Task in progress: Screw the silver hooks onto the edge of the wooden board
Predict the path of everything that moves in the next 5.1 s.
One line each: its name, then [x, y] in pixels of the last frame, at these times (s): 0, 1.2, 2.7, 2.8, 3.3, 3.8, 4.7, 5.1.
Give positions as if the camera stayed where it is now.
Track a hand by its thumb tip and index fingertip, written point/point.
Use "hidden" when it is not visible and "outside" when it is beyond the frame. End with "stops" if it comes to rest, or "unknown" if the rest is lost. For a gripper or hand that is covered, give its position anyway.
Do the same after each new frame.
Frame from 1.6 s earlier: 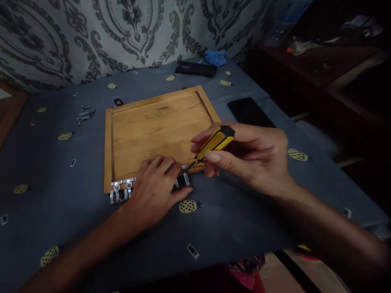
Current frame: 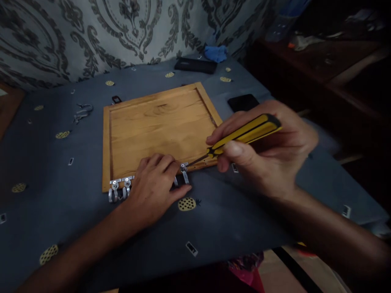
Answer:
yellow and black screwdriver: [235, 139] [206, 145] [232, 150] [227, 151] [216, 152] [208, 153] [229, 145] [219, 148]
right hand: [212, 147]/[226, 145] [202, 155]/[193, 137] [209, 165]/[234, 158] [207, 157]/[226, 161] [195, 161]/[214, 162] [196, 169]/[193, 156] [213, 152]/[227, 155] [204, 156]/[213, 159]

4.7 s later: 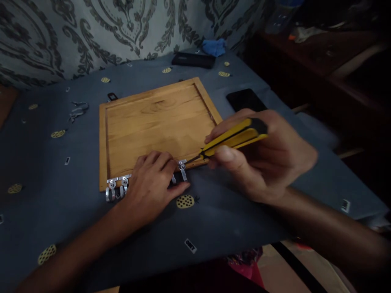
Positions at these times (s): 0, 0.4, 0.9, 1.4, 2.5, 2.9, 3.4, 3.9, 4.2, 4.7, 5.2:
yellow and black screwdriver: [227, 140] [217, 143] [204, 144] [208, 156] [211, 148] [203, 148] [247, 134] [215, 140] [208, 144] [207, 152] [231, 131]
right hand: [211, 147]/[225, 150] [201, 152]/[211, 155] [193, 156]/[194, 153] [190, 167]/[209, 161] [191, 160]/[206, 162] [190, 165]/[184, 157] [209, 146]/[217, 142] [192, 152]/[206, 151] [185, 160]/[201, 157] [186, 167]/[196, 161] [212, 138]/[225, 149]

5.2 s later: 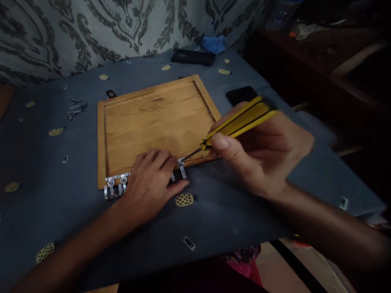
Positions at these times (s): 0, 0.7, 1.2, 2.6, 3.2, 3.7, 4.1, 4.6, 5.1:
yellow and black screwdriver: [232, 126] [211, 136] [206, 143] [215, 140] [222, 134] [213, 140] [206, 142] [203, 153] [252, 129]
right hand: [212, 134]/[225, 145] [188, 148]/[202, 150] [185, 157]/[198, 159] [188, 155]/[194, 156] [193, 148]/[199, 155] [187, 156]/[196, 160] [188, 161]/[191, 161] [181, 165]/[191, 161] [209, 143]/[215, 148]

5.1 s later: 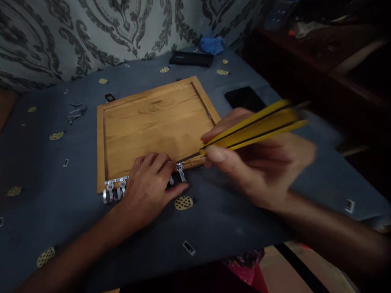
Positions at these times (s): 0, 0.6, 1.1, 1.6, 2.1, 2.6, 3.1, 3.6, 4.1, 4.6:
yellow and black screwdriver: [244, 133] [209, 139] [200, 146] [187, 154] [192, 156] [207, 153] [195, 155] [211, 159] [190, 147] [185, 144]
left hand: [185, 180]/[177, 167] [186, 180]/[178, 166] [185, 180]/[176, 166] [186, 182]/[176, 168] [186, 182]/[176, 170] [186, 183]/[175, 171] [184, 183]/[174, 166] [223, 165]/[229, 160] [202, 147]/[206, 152] [203, 147]/[203, 143]
right hand: [202, 148]/[208, 152] [180, 157]/[193, 159] [181, 163]/[181, 153] [190, 161]/[172, 143] [189, 165]/[183, 151] [208, 153]/[199, 141] [188, 156]/[181, 156] [183, 167]/[188, 165] [182, 176]/[191, 178] [181, 179]/[183, 186]

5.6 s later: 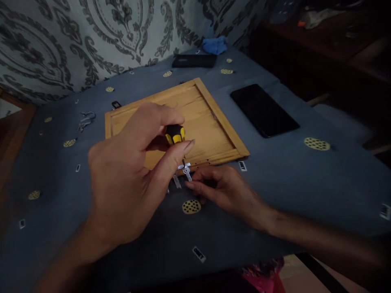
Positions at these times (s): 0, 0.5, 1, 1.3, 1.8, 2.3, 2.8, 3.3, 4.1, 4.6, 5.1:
yellow and black screwdriver: [175, 137] [177, 138] [180, 137] [191, 135] [189, 141] [187, 148] [184, 156] [187, 157] [190, 158] [188, 161] [190, 163]
left hand: [190, 137]/[189, 128] [190, 139]/[194, 132] [193, 142]/[204, 131] [212, 134]/[220, 129] [241, 69]/[203, 148] unknown

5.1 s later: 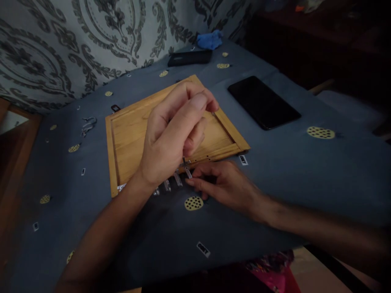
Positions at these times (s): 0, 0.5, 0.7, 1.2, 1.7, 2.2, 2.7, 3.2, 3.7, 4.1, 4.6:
yellow and black screwdriver: [184, 160] [184, 160] [179, 154] [178, 158] [186, 158] [190, 151] [190, 151] [190, 151] [189, 151] [194, 146] [192, 141]
left hand: [206, 86]/[215, 115] [208, 94]/[216, 114] [182, 80]/[193, 102] [176, 86]/[185, 104] [179, 93]/[189, 109] [198, 97]/[211, 103] [214, 96]/[227, 114] [231, 107]/[235, 109] unknown

